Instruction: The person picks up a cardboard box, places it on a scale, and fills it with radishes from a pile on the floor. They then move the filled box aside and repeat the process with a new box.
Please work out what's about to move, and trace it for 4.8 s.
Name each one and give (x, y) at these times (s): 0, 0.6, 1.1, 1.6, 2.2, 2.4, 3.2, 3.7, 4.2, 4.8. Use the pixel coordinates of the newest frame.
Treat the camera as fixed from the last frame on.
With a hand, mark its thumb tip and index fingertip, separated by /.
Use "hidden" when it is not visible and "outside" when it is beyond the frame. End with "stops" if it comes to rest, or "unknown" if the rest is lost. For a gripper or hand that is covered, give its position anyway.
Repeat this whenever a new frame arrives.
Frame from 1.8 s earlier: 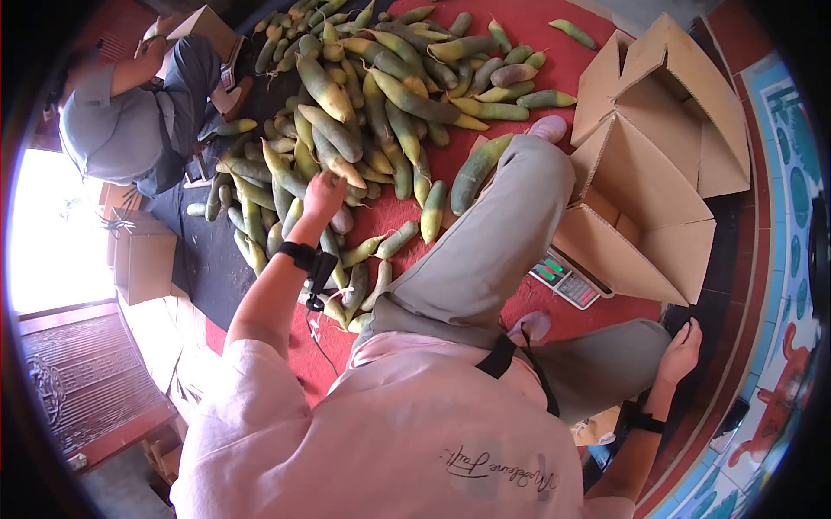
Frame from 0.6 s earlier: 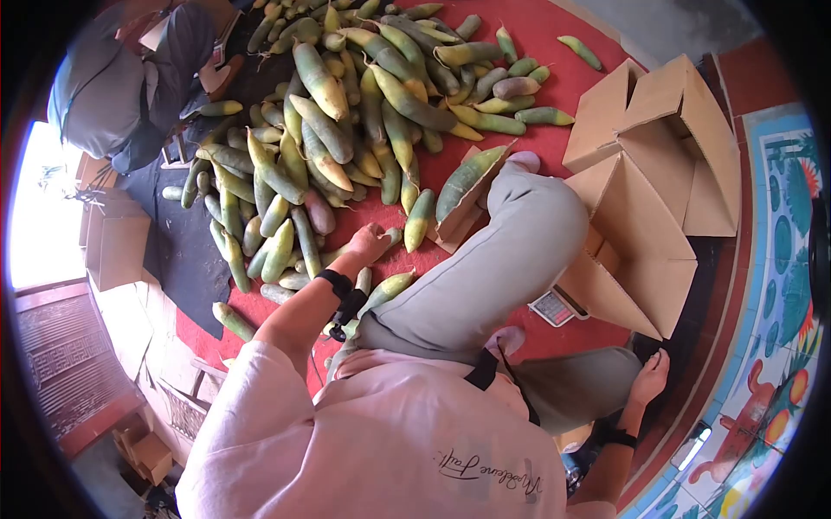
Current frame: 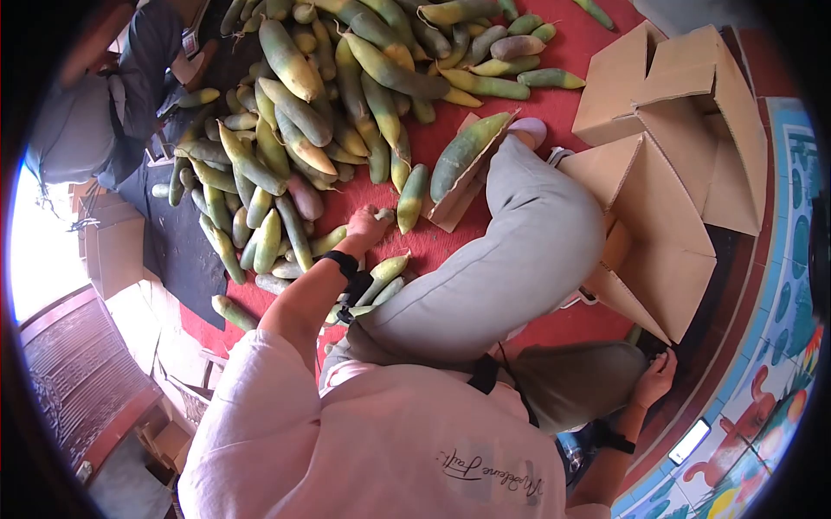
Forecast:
yellow-green tapered radish: (330, 239) (345, 230) (345, 228) (347, 225) (353, 214) (355, 206) (559, 404) (616, 367) (679, 291) (623, 264)
left hand: (386, 221)/(379, 215) (350, 244)/(340, 222) (356, 234)/(351, 233) (342, 194)/(349, 209) (322, 181)/(328, 208) (312, 179)/(318, 208) (420, 348)/(409, 413) (542, 332)/(584, 338) (535, 293)/(562, 308) (540, 293)/(560, 316)
right hand: (664, 356)/(670, 348) (664, 348)/(668, 341) (664, 346)/(670, 340) (666, 350)/(671, 343) (667, 360)/(672, 353) (667, 362)/(673, 355) (611, 409)/(661, 389) (620, 401)/(651, 370) (694, 322)/(702, 313) (624, 278)/(627, 259)

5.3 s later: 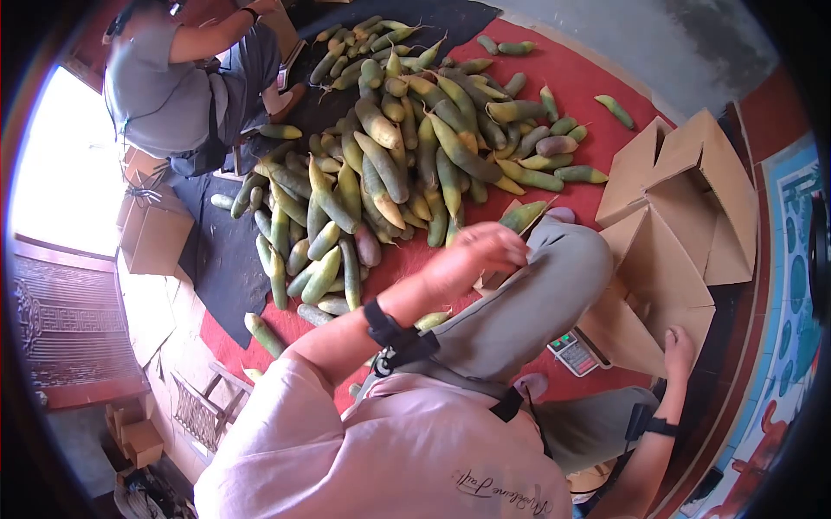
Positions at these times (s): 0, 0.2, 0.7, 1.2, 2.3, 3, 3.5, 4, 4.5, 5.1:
left hand: (504, 234)/(517, 246) (421, 217)/(430, 221) (357, 232)/(343, 225) (370, 224)/(356, 207) (406, 189)/(386, 173) (431, 242)/(432, 226) (388, 289)/(387, 285) (346, 308)/(345, 306) (340, 292)/(333, 280) (340, 269)/(329, 252)
right hand: (668, 335)/(669, 331) (687, 360)/(689, 355) (669, 393)/(672, 389) stops

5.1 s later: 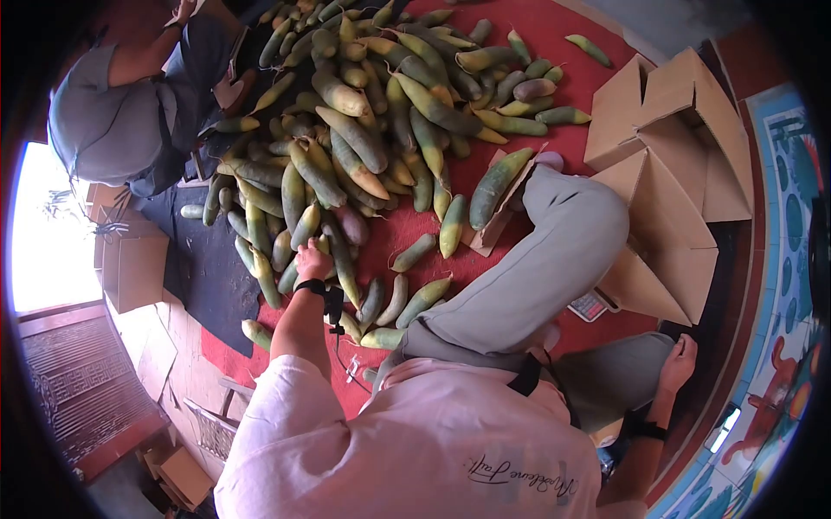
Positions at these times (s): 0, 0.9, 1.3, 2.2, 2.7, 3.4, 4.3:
plump pale green radish: (293, 270) (350, 237) (513, 178) (659, 272) (650, 266) (639, 259) (639, 259)
long slender dark green radish: (341, 259) (341, 259) (341, 259) (341, 259) (341, 259) (393, 253) (427, 232)
left hand: (328, 256)/(312, 240) (343, 226)/(331, 211) (387, 136)/(422, 124) (451, 213)/(451, 211) (381, 268)/(382, 268) (388, 297)/(381, 292) (400, 263)/(399, 275)
right hand: (683, 340)/(685, 334) (684, 339)/(685, 333) (695, 335)/(705, 322) (666, 284)/(676, 271) (659, 287)/(658, 279) (682, 337)/(684, 330) (682, 335)/(684, 328)

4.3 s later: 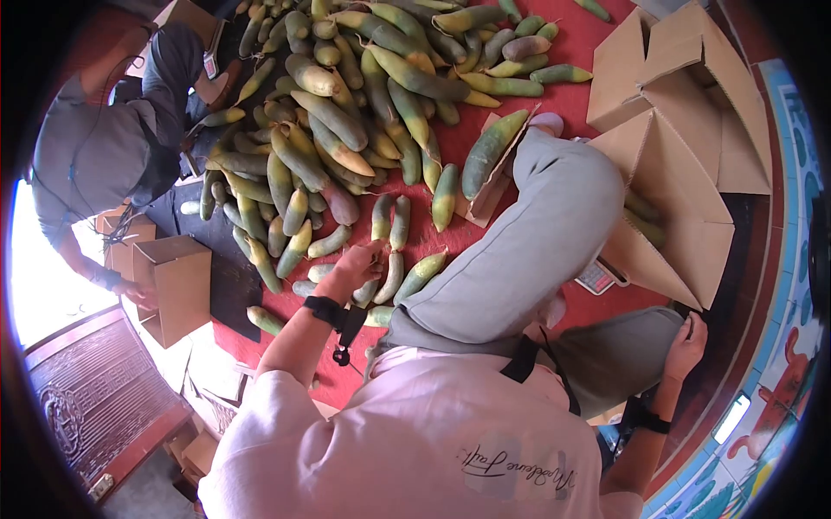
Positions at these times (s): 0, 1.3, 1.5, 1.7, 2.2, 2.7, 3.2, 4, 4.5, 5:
long slender dark green radish: (380, 221) (683, 261) (700, 252) (670, 245) hidden hidden hidden hidden hidden hidden
small green radish with thin root: (400, 222) (400, 222) (400, 222) (400, 222) (400, 222) (400, 222) (400, 222) (409, 222) (413, 219) (663, 440)
left hand: (385, 242)/(385, 255) (478, 230)/(486, 251) (399, 198)/(410, 214) (364, 208)/(372, 219) (333, 268)/(335, 271) (369, 281)/(363, 270) (405, 264)/(400, 261) (391, 258)/(394, 261) (387, 206)/(395, 211) (589, 462)/(593, 466)
right hand: (691, 321)/(694, 313) (692, 318)/(719, 297) (706, 292)/(723, 278) (692, 273)/(701, 260) (701, 266)/(701, 259) (695, 318)/(700, 311) (693, 319)/(697, 311) (692, 321)/(695, 314) (694, 322)/(696, 315) (639, 392)/(681, 360)

